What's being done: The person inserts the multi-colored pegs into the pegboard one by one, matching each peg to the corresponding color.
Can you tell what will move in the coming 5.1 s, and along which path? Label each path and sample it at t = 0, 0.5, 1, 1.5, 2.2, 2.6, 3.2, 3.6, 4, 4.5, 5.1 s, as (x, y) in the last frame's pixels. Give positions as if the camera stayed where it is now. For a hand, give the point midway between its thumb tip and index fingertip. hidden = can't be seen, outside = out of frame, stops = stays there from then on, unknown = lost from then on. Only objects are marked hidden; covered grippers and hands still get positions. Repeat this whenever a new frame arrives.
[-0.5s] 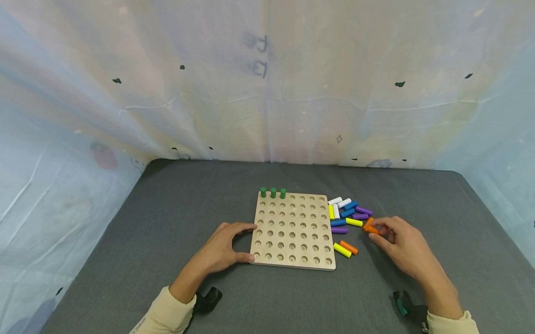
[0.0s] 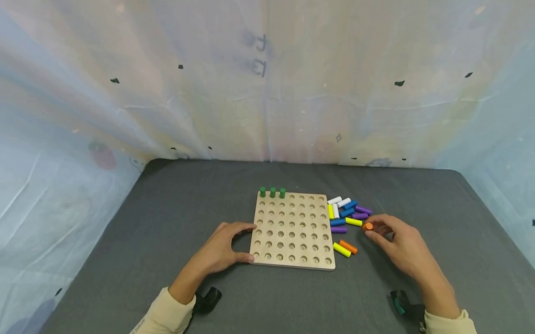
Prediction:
orange peg: (369, 226) (357, 222) (328, 209) (300, 205) (273, 198) (265, 197) (262, 196) (262, 198) stops
right hand: (364, 230) (352, 226) (323, 215) (295, 209) (267, 203) (259, 201) (255, 199) (258, 201) (280, 206) (320, 231) (335, 245)

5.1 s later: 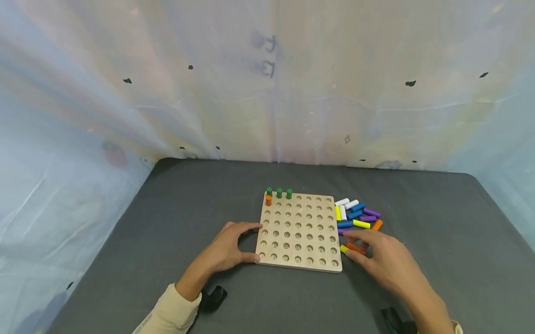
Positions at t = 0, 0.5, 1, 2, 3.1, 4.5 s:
orange peg: (356, 248) (356, 248) (355, 248) (364, 246) (366, 247) (369, 239)
right hand: (342, 248) (351, 249) (353, 251) (363, 251) (360, 252) (364, 244)

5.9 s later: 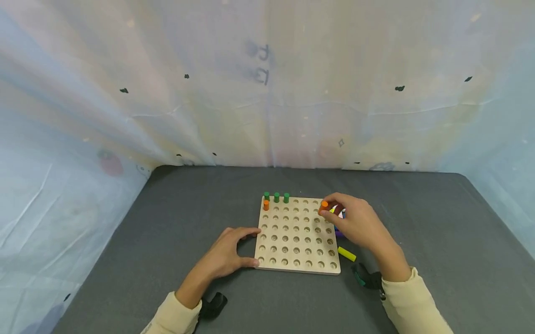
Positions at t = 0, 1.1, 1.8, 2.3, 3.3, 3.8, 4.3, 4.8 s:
orange peg: (324, 206) (282, 200) (276, 200) (277, 205) stops
right hand: (318, 213) (276, 205) (271, 205) (273, 207) (290, 209) (325, 216) (351, 227) (369, 234)

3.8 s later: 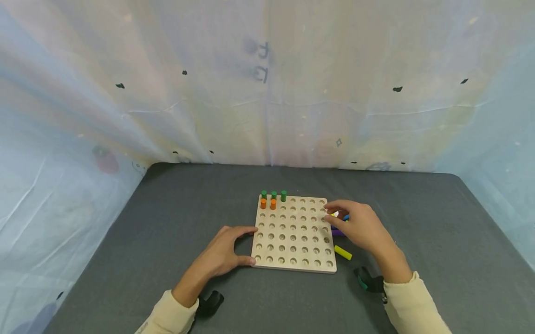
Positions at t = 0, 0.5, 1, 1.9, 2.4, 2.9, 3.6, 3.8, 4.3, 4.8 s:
orange peg: (368, 228) (368, 228) (368, 228) (366, 233) (366, 240) (365, 242) (365, 238) (366, 234) (366, 232) (365, 227)
right hand: (322, 215) (348, 227) (366, 233) (363, 237) (360, 244) (358, 247) (359, 241) (359, 238) (361, 236) (359, 232)

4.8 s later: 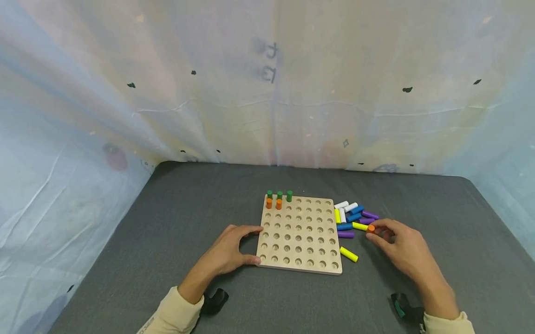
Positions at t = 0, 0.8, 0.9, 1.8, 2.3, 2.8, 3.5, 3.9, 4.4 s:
orange peg: (371, 229) (337, 216) (334, 215) (319, 203) (298, 202) (290, 203) stops
right hand: (365, 234) (333, 221) (331, 220) (313, 206) (292, 207) (284, 207) (291, 205) (317, 203) (340, 204)

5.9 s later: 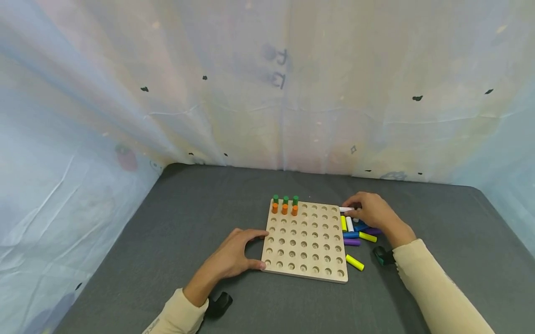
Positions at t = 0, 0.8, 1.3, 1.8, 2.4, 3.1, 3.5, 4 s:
white peg: (347, 209) (347, 202) (331, 204) (318, 204) (300, 212) (280, 213) (276, 213) (274, 214)
right hand: (341, 212) (342, 205) (329, 209) (314, 208) (294, 216) (273, 216) (271, 215) (269, 216)

